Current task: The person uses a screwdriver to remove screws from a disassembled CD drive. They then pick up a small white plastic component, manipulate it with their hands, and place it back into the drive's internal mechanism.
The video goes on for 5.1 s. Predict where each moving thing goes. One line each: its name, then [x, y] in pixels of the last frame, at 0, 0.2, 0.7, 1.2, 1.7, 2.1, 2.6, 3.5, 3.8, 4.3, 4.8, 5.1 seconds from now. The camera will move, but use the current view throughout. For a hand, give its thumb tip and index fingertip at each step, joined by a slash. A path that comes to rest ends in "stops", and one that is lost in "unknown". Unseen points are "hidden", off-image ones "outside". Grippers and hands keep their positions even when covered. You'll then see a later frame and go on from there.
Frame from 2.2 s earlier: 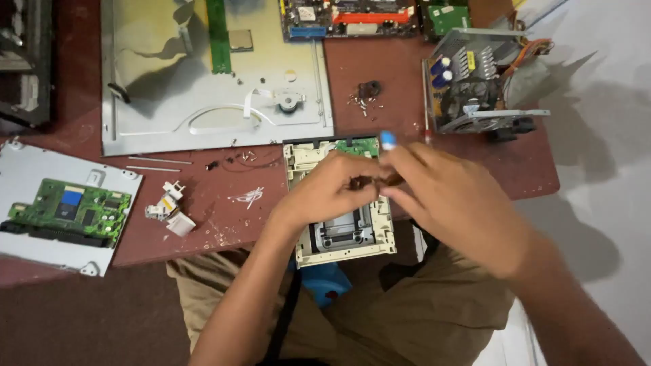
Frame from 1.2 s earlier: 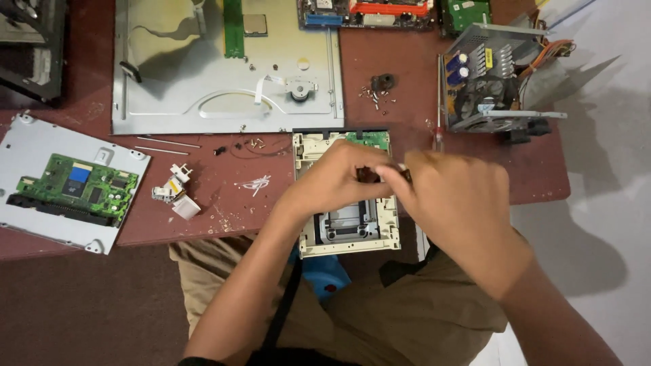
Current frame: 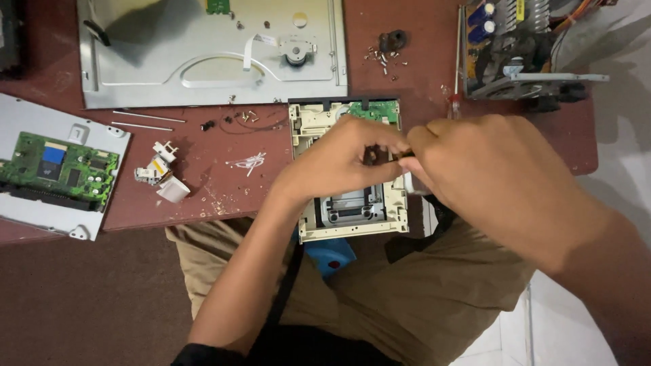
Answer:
amber-handled screwdriver: [405, 155] hidden hidden hidden hidden hidden hidden [559, 258] [492, 230] [437, 167] [434, 171] [432, 167]
small white laser pickup with ribbon cable: [159, 167] [159, 167] [159, 167] [159, 167] [159, 167] [159, 167] [159, 167] [159, 167] [159, 167] [159, 167] [153, 168] [176, 180]
left hand: [404, 165]/[402, 175] [397, 165]/[404, 163] [412, 162]/[400, 164] [403, 158]/[391, 150] [407, 160]/[408, 156] [405, 159]/[413, 161] [411, 162]/[425, 162] [377, 219]/[380, 188] [365, 214]/[375, 191] [257, 224]/[251, 205] [167, 186]/[143, 154] [188, 195]/[170, 171]
right hand: [411, 166]/[438, 161] [385, 147]/[426, 171] [442, 156]/[433, 154] [398, 129]/[432, 173] [430, 152]/[408, 133] [403, 153]/[433, 164] [454, 158]/[409, 146] [581, 263]/[554, 259] [515, 243]/[500, 241] [437, 181]/[444, 173] [439, 181]/[451, 172] [438, 178]/[448, 168]

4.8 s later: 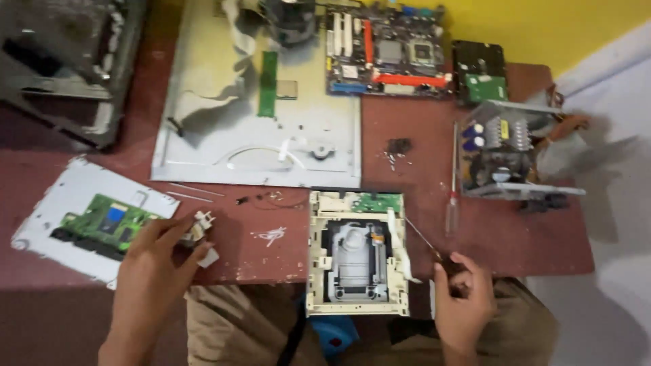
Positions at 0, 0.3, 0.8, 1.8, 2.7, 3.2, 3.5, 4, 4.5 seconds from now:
amber-handled screwdriver: [437, 254] [435, 252] [433, 244] stops
small white laser pickup with ribbon cable: [196, 230] [215, 242] [330, 275] [363, 251] [357, 246] [357, 248] [358, 246] [355, 247] [359, 254]
left hand: [205, 247]/[191, 217] [222, 256]/[212, 234] [340, 286]/[331, 258] [365, 263]/[363, 237] [358, 253]/[367, 241] [357, 252]/[366, 241] [366, 252]/[373, 240] [361, 257]/[370, 243] [359, 264]/[357, 245]
right hand: [442, 265]/[454, 257] [441, 262]/[450, 253] [440, 258]/[447, 252] [439, 254]/[445, 251] stops

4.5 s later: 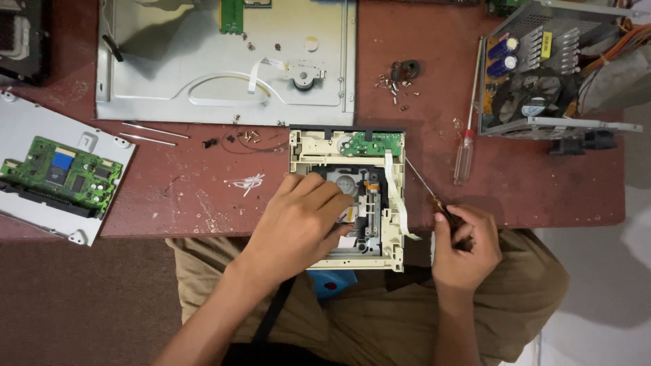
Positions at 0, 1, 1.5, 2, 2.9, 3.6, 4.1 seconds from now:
amber-handled screwdriver: [434, 198] [434, 194] [440, 197] [429, 177] stops
small white laser pickup with ribbon cable: [348, 216] [350, 214] [266, 257] [194, 295] [183, 256] [341, 305] [358, 316]
thin metal guide rod: [148, 139] [148, 139] [148, 139] [148, 139] hidden [379, 327] [386, 329]
left hand: [348, 226]/[345, 206] [354, 228]/[348, 205] [380, 238]/[390, 209] [207, 308]/[190, 291] [178, 270]/[174, 235] [336, 321]/[343, 274] [358, 325]/[366, 288]
right hand: [443, 212]/[450, 210] [443, 210]/[448, 204] [444, 213]/[450, 206] [418, 198]/[419, 188] [238, 187]/[238, 187] [395, 354]/[394, 350] [394, 351]/[397, 345]

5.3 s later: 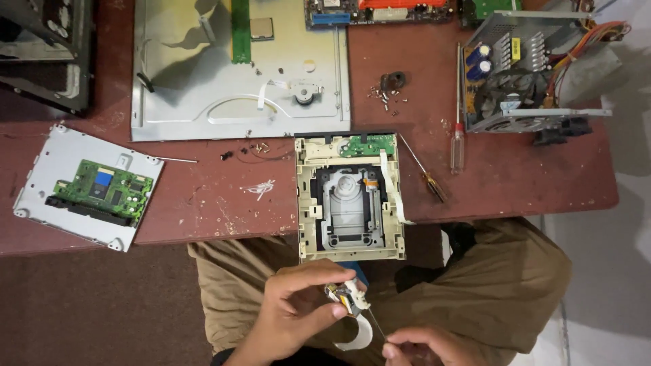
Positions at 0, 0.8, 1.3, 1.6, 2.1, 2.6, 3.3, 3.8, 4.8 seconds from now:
small white laser pickup with ribbon cable: [348, 296] [345, 314] [348, 315] [325, 301] [344, 305] [398, 297] [403, 293] [405, 289] [355, 222]
thin metal guide rod: [377, 325] [369, 337] [368, 296] [345, 295] [358, 295] [411, 292] [415, 285] [414, 279] [370, 227]
thin metal guide rod: [170, 160] [170, 160] [170, 160] [170, 160] [170, 160] [229, 197] [346, 273] [373, 290] [327, 224]
left hand: [349, 306]/[355, 274] [347, 330]/[360, 294] [336, 329]/[354, 279] [309, 318]/[331, 269] [307, 301]/[316, 242] [180, 166]/[182, 163] [350, 264]/[358, 236] [380, 284]/[388, 260] [341, 231]/[345, 203]
right hand: [385, 344]/[386, 341] [372, 354]/[372, 346] [362, 324]/[360, 309] [343, 320]/[342, 296] [359, 300]/[351, 297] [414, 298]/[404, 296] [417, 295]/[400, 289] [415, 285]/[403, 276] [370, 258]/[365, 235]

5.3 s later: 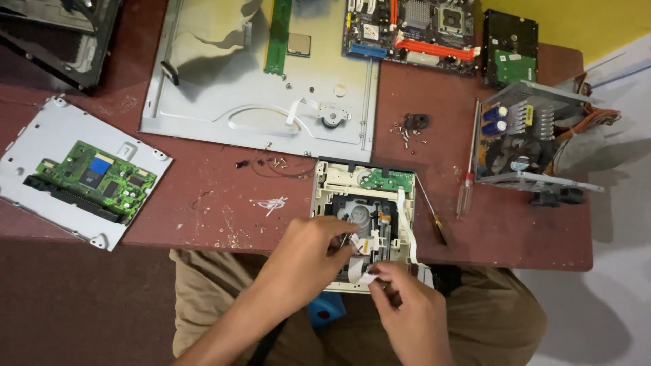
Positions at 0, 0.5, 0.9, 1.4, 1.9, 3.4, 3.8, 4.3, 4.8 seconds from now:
left hand: [350, 247]/[361, 228] [357, 243]/[366, 223] [356, 242]/[365, 223] [357, 247]/[365, 221] [357, 253]/[367, 220] [345, 254]/[352, 245] [344, 253]/[352, 247] stops
right hand: [372, 285]/[373, 269] [373, 280]/[376, 268] [374, 282]/[377, 271] [375, 281]/[374, 270] [374, 278]/[385, 271] [376, 278]/[377, 264] [375, 282]/[376, 260] [379, 279]/[382, 282] [381, 279]/[381, 284]

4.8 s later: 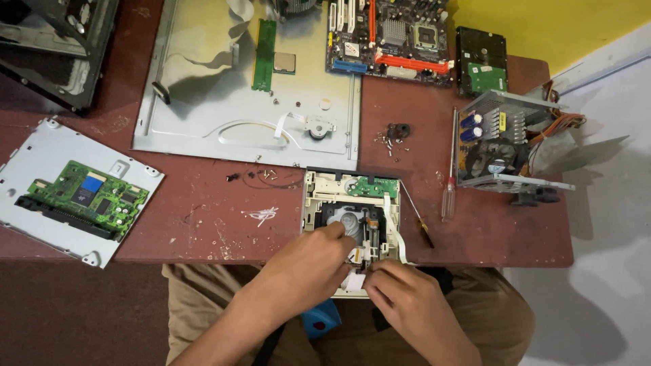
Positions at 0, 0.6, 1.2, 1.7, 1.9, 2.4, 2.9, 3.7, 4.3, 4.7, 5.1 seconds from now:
small white laser pickup with ribbon cable: [358, 255] [358, 252] [360, 251] [361, 249] [358, 252] [351, 248] stops
left hand: [342, 263]/[342, 257] [342, 261]/[344, 255] [330, 258]/[341, 254] [328, 258]/[343, 249] [334, 261]/[346, 248] [327, 253]/[342, 226] [332, 260]/[337, 212] [325, 261]/[325, 254] [331, 274]/[331, 276] [321, 284]/[325, 278] [298, 278]/[324, 272]
right hand: [373, 283]/[373, 289] [369, 281]/[372, 281] [370, 282]/[366, 269] [375, 273]/[371, 260] [363, 275]/[359, 234] [358, 268]/[356, 229] [358, 263]/[344, 234] stops

